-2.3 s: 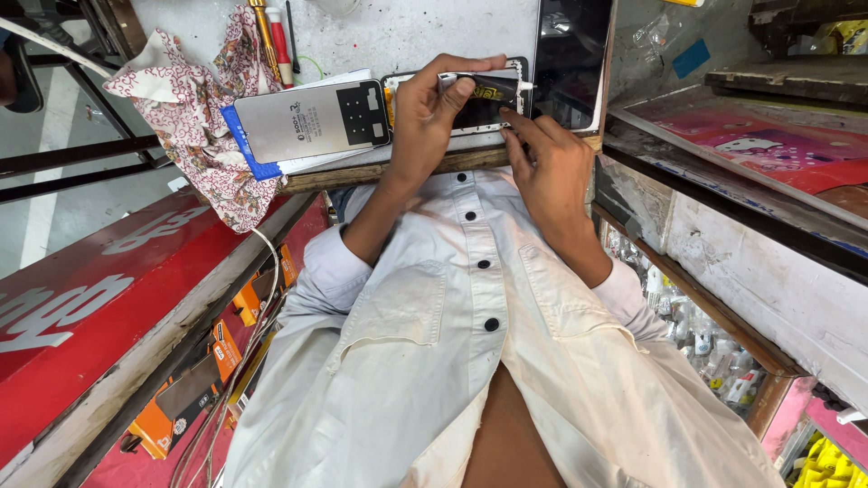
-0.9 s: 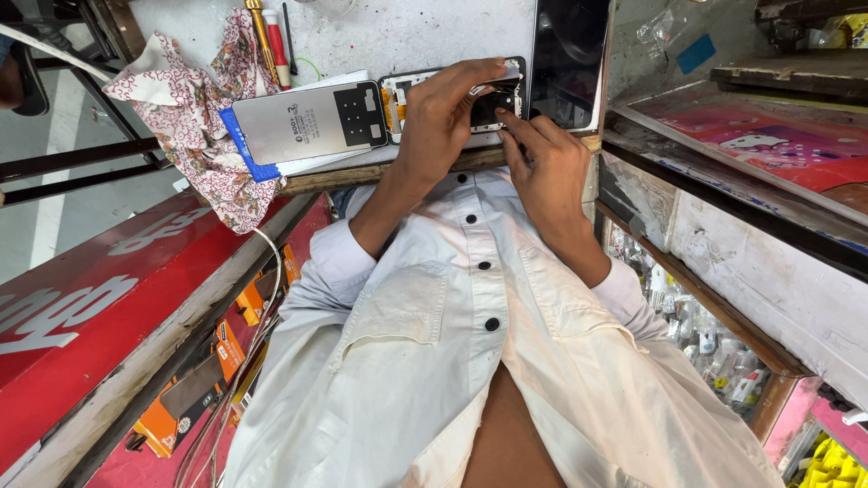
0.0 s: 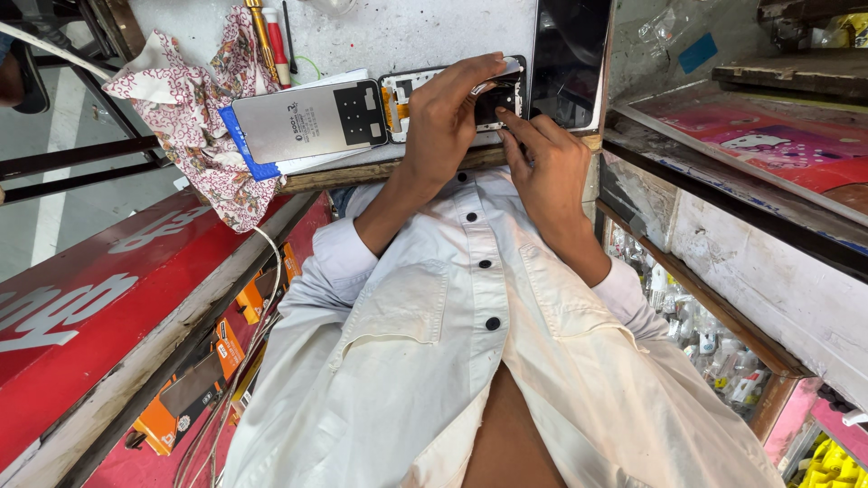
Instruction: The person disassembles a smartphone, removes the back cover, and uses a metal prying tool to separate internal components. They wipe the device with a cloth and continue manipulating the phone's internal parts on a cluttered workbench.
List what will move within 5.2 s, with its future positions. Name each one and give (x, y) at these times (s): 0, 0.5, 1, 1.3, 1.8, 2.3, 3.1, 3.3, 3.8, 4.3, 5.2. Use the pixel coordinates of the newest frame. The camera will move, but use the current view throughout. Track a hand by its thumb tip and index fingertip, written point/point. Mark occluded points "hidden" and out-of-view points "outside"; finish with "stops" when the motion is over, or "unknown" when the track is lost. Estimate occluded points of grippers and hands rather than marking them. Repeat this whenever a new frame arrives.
black glue tube with white nozzle: (495, 79) (496, 76) (496, 75) (495, 74) (495, 76) (477, 74) (497, 94) (497, 92) (496, 93) (492, 96) (484, 94)
left hand: (467, 93)/(500, 61) (463, 97)/(500, 60) (464, 93)/(499, 60) (462, 91)/(497, 59) (459, 97)/(495, 61) (472, 89)/(471, 60) (480, 122)/(487, 86) (481, 122)/(486, 84) (481, 123)/(486, 85) (477, 125)/(482, 87) (472, 126)/(473, 87)

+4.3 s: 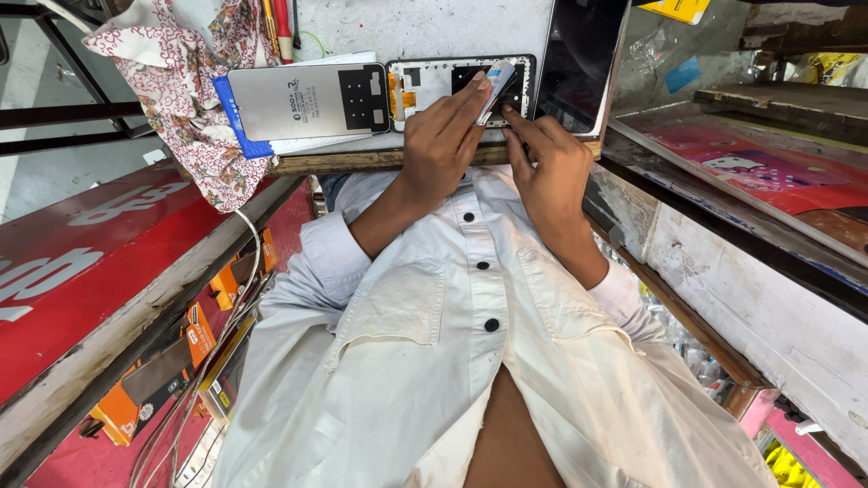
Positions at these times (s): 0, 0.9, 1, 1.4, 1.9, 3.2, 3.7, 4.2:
black glue tube with white nozzle: (495, 89) (487, 87) (488, 87) (484, 87) (480, 83) (476, 85) (468, 87) (464, 85)
left hand: (478, 119)/(485, 80) (472, 120)/(477, 79) (471, 120)/(475, 79) (468, 120)/(472, 81) (466, 116)/(468, 76) (462, 118)/(464, 77) (455, 118)/(456, 79) (453, 117)/(449, 78)
right hand: (505, 133)/(506, 106) (513, 133)/(513, 107) (513, 133)/(514, 107) (521, 133)/(522, 107) (527, 130)/(529, 103) stops

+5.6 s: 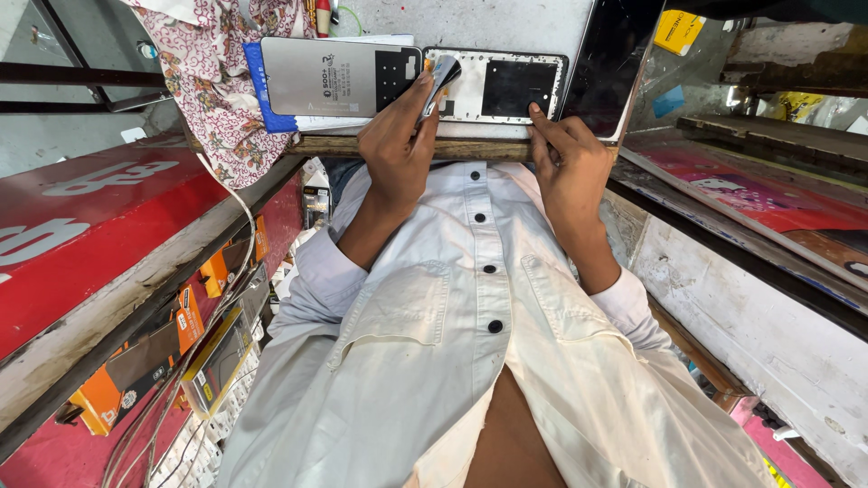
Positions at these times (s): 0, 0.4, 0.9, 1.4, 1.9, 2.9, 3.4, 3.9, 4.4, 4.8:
black glue tube with white nozzle: (441, 80) (434, 77) (428, 78) (416, 76) (430, 80) (446, 87) (524, 125) (533, 131) stops
left hand: (431, 108)/(424, 72) (426, 104)/(417, 72) (424, 102)/(413, 73) (412, 103)/(401, 74) (424, 109)/(415, 78) (443, 108)/(438, 85) (509, 134)/(530, 110) (495, 144)/(535, 121) (493, 145)/(535, 124) (497, 145)/(537, 129)
right hand: (530, 131)/(533, 106) (532, 131)/(534, 105) (535, 131)/(538, 106) (535, 129)/(539, 106) (544, 134)/(547, 108) (540, 139)/(542, 116) (594, 148)/(596, 139) (588, 148)/(591, 139) (596, 149)/(598, 139) (633, 123)/(643, 110)

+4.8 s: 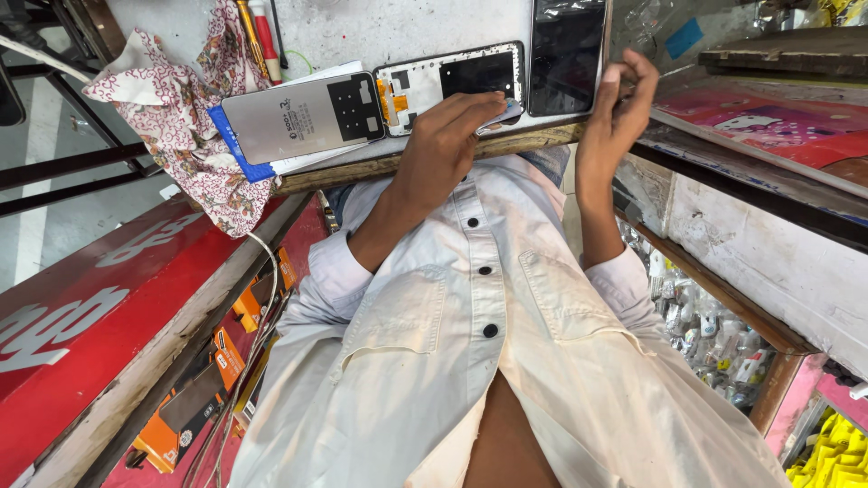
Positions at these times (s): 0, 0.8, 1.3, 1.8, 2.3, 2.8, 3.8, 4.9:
black glue tube with white nozzle: (505, 113) (498, 109) (493, 108) (488, 108) (473, 111) (466, 112) (435, 117) (397, 117)
left hand: (469, 131)/(503, 105) (467, 115)/(504, 92) (469, 108)/(496, 92) (462, 109)/(491, 92) (450, 111)/(478, 96) (440, 113)/(470, 98) (408, 118)/(438, 101) (375, 122)/(397, 101)
right hand: (615, 70)/(624, 53) (558, 103)/(562, 87) (511, 125)/(515, 98) (511, 121)/(513, 96) (510, 119)/(511, 96) (511, 122)/(501, 103) (474, 130)/(465, 99) (447, 125)/(436, 98)

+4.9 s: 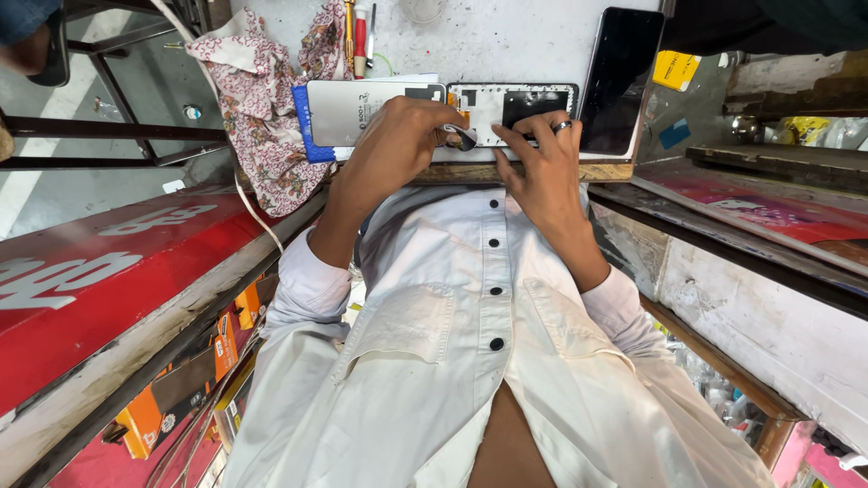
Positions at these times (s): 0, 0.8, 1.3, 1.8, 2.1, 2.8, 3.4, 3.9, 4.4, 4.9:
black glue tube with white nozzle: (460, 136) (442, 135) (438, 134) (412, 134) (313, 122) (250, 162) (372, 120) (423, 101) stops
phone display panel with silver back and black front: (376, 113) (376, 113) (376, 113) (376, 113) (375, 113) (390, 112) (498, 113) (522, 122) stops
left hand: (438, 137)/(465, 121) (416, 135)/(450, 121) (417, 130)/(448, 116) (402, 136)/(418, 114) (322, 128)/(316, 102) (245, 177)/(233, 148) (374, 126)/(370, 103) (416, 113)/(415, 84) (405, 116)/(419, 84) (404, 115)/(419, 82)
right hand: (497, 154)/(494, 128) (483, 153)/(479, 128) (484, 153)/(480, 130) (477, 156)/(470, 123) (420, 154)/(408, 77) (424, 150)/(416, 73) (465, 157)/(487, 76) (484, 160)/(520, 80) stops

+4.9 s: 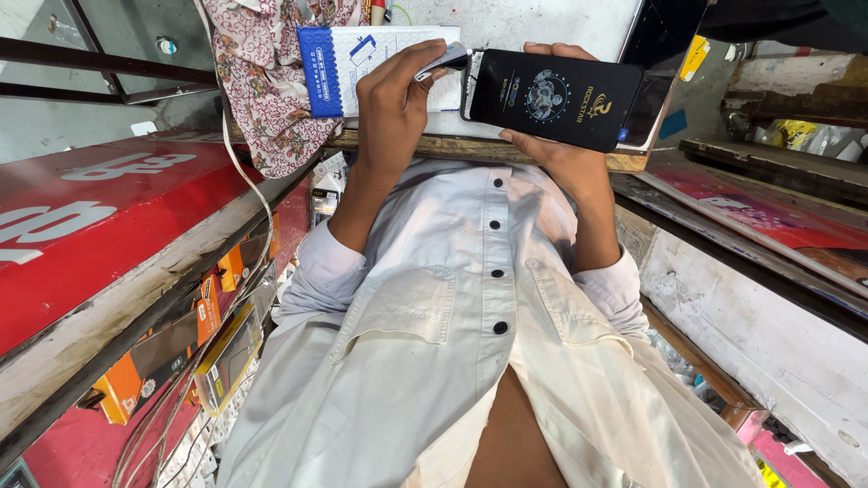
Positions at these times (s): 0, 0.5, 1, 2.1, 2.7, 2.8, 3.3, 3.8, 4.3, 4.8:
black glue tube with white nozzle: (445, 60) (441, 59) (438, 61) (436, 64) (437, 67) (436, 67) (438, 71) (439, 77) (440, 88) (439, 93)
left hand: (419, 78)/(442, 42) (413, 79)/(439, 42) (408, 81)/(435, 43) (407, 83)/(435, 44) (408, 85)/(436, 49) (408, 86)/(436, 50) (406, 90)/(437, 54) (410, 93)/(439, 61) (407, 107)/(437, 75) (407, 107)/(437, 78)

